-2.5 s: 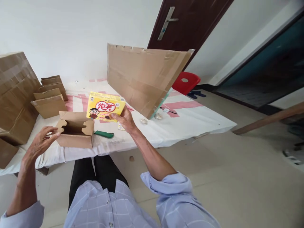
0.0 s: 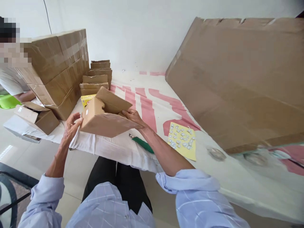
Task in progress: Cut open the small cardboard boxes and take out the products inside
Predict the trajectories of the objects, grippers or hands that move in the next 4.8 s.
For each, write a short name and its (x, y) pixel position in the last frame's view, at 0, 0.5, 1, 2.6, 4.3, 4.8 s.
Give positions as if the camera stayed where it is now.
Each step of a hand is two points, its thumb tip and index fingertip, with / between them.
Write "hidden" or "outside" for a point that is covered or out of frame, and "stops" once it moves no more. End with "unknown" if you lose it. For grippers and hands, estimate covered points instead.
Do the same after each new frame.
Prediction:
small brown cardboard box: (105, 115) (119, 124) (102, 110) (98, 103) (99, 82) (98, 89)
left hand: (83, 119)/(80, 113) (107, 142)/(100, 115) (88, 124)/(83, 119) (99, 113)/(96, 119) (107, 93)/(103, 97) (106, 116)/(105, 111)
right hand: (120, 110)/(123, 115) (127, 117)/(125, 119) (117, 104)/(118, 109) (131, 136)/(128, 132) (139, 143)/(135, 137) (140, 144)/(137, 139)

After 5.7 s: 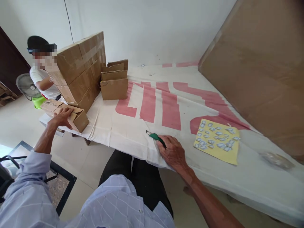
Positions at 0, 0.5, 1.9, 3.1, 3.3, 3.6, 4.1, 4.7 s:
small brown cardboard box: (74, 118) (76, 119) (129, 130) (127, 130) (128, 130) stops
green utility knife: (156, 138) (157, 139) (162, 140) hidden hidden (167, 143) stops
left hand: (72, 128)/(75, 109) (71, 125)/(82, 108) (117, 130)/(115, 119) (112, 127)/(111, 118) (109, 120)/(110, 117) (115, 127)/(111, 116) (116, 134)/(111, 114) (116, 135)/(113, 115)
right hand: (158, 141)/(156, 138) (158, 141)/(156, 138) (159, 140)/(156, 136) (146, 130)/(143, 127) (149, 126)/(146, 124) (152, 134)/(151, 135) (152, 148)/(145, 147) (145, 145)/(141, 143)

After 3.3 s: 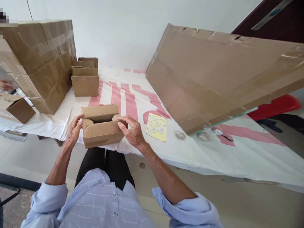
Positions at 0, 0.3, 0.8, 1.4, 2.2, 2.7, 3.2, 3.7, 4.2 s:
left hand: (83, 119)/(84, 116) (89, 126)/(84, 115) (91, 133)/(85, 113) (91, 134)/(86, 114) (97, 131)/(92, 123) (96, 128)/(92, 120) (78, 128)/(80, 114) (94, 145)/(85, 116) (94, 144)/(85, 116)
right hand: (118, 123)/(116, 121) (122, 129)/(121, 130) (122, 141)/(117, 141) (116, 140)/(113, 138) (118, 135)/(114, 133) (110, 130)/(108, 128) (110, 131)/(106, 128) (108, 132)/(101, 128) (105, 137)/(97, 126)

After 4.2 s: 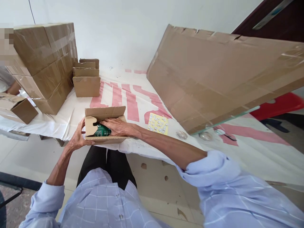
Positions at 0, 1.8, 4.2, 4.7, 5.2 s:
green cylindrical can: (102, 130) (123, 102) (108, 101) (112, 81) (116, 85)
left hand: (95, 143)/(87, 116) (117, 145)/(128, 120) unknown
right hand: (106, 137)/(99, 126) (126, 110)/(120, 89) (126, 89)/(116, 98) (141, 72)/(124, 67) (153, 81)/(139, 61)

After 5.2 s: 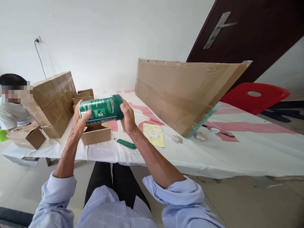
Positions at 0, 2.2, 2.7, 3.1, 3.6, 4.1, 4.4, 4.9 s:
small brown cardboard box: (96, 134) (102, 136) (102, 139) (100, 139) (101, 138) (103, 130) (103, 133) (105, 134)
green cylindrical can: (101, 110) (81, 119) stops
left hand: (87, 112)/(83, 100) (85, 134)/(83, 128) (94, 144)/(84, 125) (80, 140)/(81, 131) (81, 139)/(84, 136) unknown
right hand: (120, 104)/(114, 93) (119, 146)/(110, 142) (118, 149)/(109, 145) (120, 151)/(109, 146) (121, 150)/(110, 144) (122, 143)/(113, 136) (121, 145)/(113, 139) (124, 145)/(117, 141)

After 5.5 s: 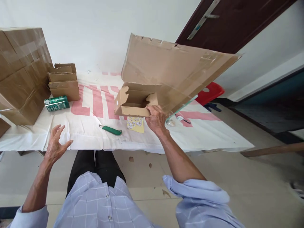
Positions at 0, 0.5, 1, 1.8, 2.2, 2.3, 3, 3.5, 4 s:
small brown cardboard box: (137, 101) (109, 106) (63, 106) (64, 98) (66, 94) stops
left hand: (72, 140)/(65, 126) (85, 139)/(81, 128) (75, 124)/(74, 122) (67, 108)/(66, 113) (68, 103)/(67, 107) (69, 101)/(68, 106) (73, 117)/(71, 112) (16, 138)/(9, 132) outside
right hand: (148, 115)/(143, 112) (122, 119)/(116, 114) (73, 115)/(69, 110) (98, 129)/(95, 126) (99, 130)/(96, 128) (99, 130)/(96, 128) (100, 132)/(97, 131) stops

